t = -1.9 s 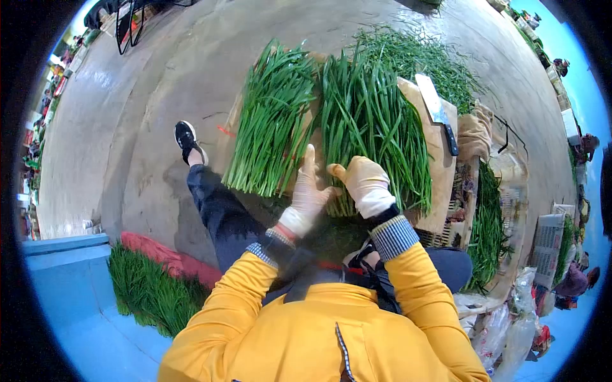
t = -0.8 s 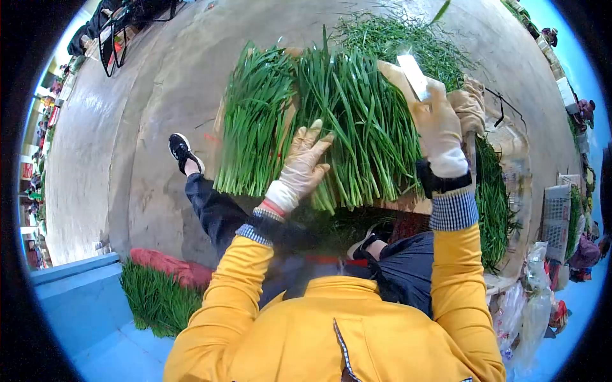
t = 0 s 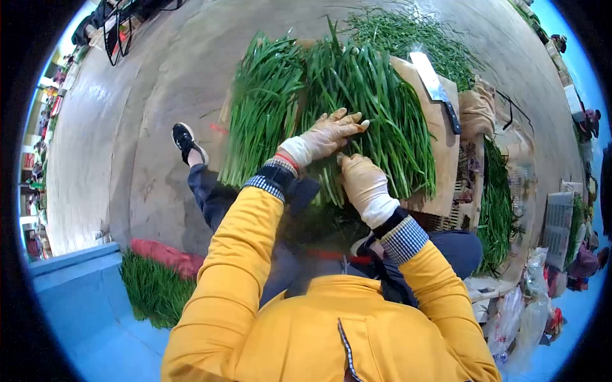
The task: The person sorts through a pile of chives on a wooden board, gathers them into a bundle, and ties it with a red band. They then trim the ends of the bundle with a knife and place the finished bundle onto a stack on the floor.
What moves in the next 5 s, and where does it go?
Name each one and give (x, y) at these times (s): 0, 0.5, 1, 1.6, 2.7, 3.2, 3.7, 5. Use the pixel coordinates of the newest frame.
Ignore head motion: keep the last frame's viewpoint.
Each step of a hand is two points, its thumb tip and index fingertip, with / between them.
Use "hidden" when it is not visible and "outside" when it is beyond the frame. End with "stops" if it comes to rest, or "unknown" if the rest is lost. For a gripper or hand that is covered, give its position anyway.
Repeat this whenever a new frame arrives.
left hand: (343, 136)/(364, 127) (339, 123)/(359, 107) (334, 162)/(326, 110) (346, 139)/(357, 107) (346, 146)/(365, 122) unknown
right hand: (343, 171)/(346, 162) (407, 107)/(402, 102) (393, 165)/(395, 143) (347, 173)/(346, 169) (339, 169)/(341, 165) (393, 226)/(378, 220) (335, 214)/(338, 210) (358, 158)/(361, 156)

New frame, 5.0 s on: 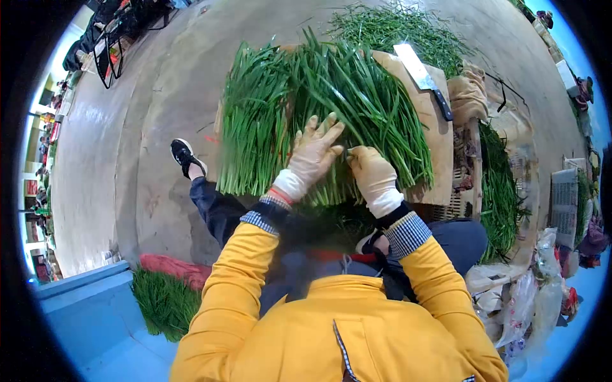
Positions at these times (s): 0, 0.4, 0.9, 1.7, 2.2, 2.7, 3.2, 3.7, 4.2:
left hand: (341, 151)/(340, 123) (334, 133)/(337, 120) (337, 166)/(344, 131) (372, 137)/(392, 116) (367, 146)/(392, 132) (355, 188)/(378, 170) (334, 186)/(349, 171) (342, 148)/(358, 125) (369, 235)/(390, 217)
right hand: (349, 155)/(352, 153) (402, 148)/(388, 125) (411, 141)/(408, 134) (380, 169)/(378, 165) (423, 118)/(436, 97) (417, 153)/(433, 127) (358, 171)/(362, 150) (348, 244)/(344, 244) (365, 240)/(356, 232)

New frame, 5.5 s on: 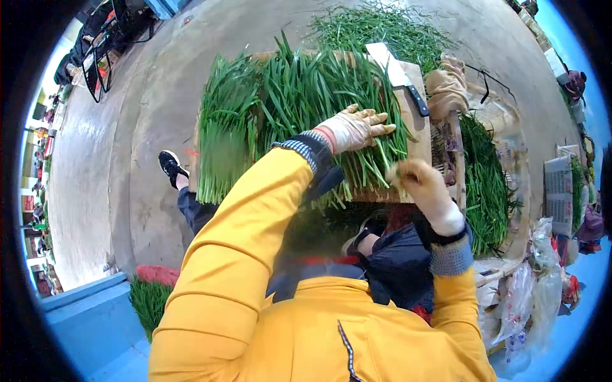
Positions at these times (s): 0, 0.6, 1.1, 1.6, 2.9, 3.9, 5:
left hand: (374, 141)/(394, 125) (242, 133)/(246, 110) (316, 132)/(335, 107) (312, 177)/(328, 159) (320, 169)/(335, 140) (357, 132)/(385, 120) (327, 138)/(340, 116)
right hand: (395, 182)/(395, 173) (319, 180)/(320, 165) (336, 175)/(335, 161) (387, 159)/(406, 133) (346, 206)/(346, 201) (393, 156)/(392, 156) (373, 150)/(374, 144)

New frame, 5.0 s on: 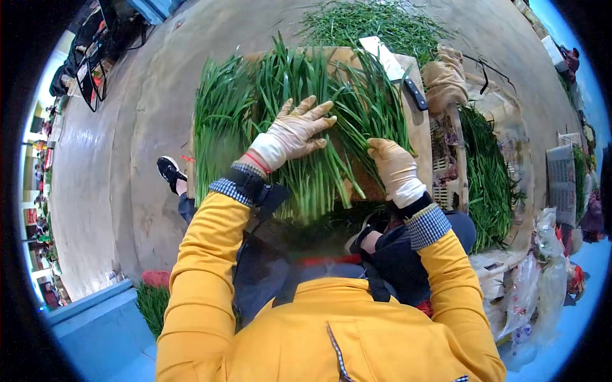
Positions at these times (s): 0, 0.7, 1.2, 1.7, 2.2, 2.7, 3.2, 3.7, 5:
left hand: (322, 138)/(335, 115) (348, 142)/(372, 123) (335, 146)/(351, 123) (334, 143)/(350, 123) (335, 142)/(349, 123) (335, 144)/(348, 124) (335, 143)/(350, 123) (344, 156)/(371, 146) (383, 149)/(402, 133)
right hand: (370, 148)/(371, 142) (406, 274)/(386, 275) (348, 167)/(344, 159) (394, 100)/(384, 76) (342, 230)/(331, 222) (349, 249)/(342, 250) (326, 233)/(323, 230) (383, 168)/(391, 149) (358, 216)/(364, 213)

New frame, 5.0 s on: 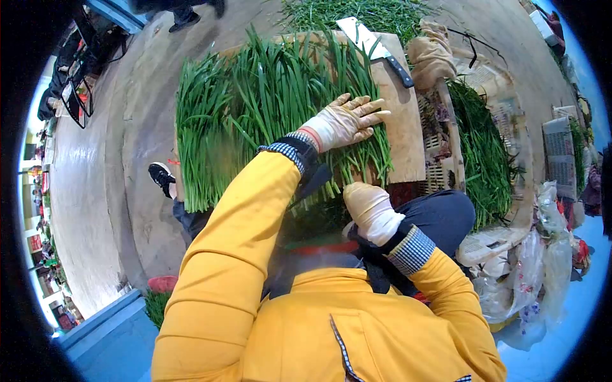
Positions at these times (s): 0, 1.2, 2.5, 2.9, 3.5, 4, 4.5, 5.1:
left hand: (369, 131)/(388, 112) (283, 102)/(281, 71) (251, 132)/(230, 130) (289, 127)/(261, 112) (280, 130)/(264, 117) (279, 129)/(263, 115) (304, 128)/(260, 110) (280, 134)/(256, 115)
right hand: (349, 203)/(354, 200) (379, 5)/outside (399, 110)/(403, 106) (311, 152)/(323, 142) (308, 138)/(315, 125) (334, 116)/(325, 90) (330, 120)/(332, 87) (329, 168)/(347, 146)

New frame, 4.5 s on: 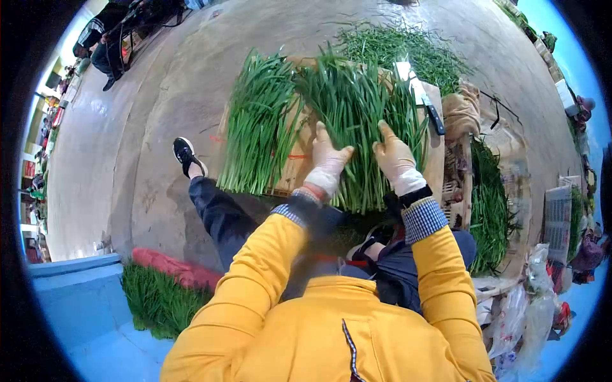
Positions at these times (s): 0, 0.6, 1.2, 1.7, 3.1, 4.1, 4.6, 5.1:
left hand: (352, 146)/(317, 119) (334, 144)/(314, 122) (337, 163)/(308, 127) (326, 165)/(305, 129) (331, 160)/(304, 129) (336, 148)/(356, 132) (331, 144)/(358, 132) (365, 147)/(381, 126)
right hand: (377, 145)/(385, 118) (372, 182)/(390, 168) (397, 182)/(408, 165) (373, 162)/(393, 135) (347, 166)/(349, 152) (354, 172)/(354, 158) (401, 193)/(391, 183) (376, 178)/(370, 160)

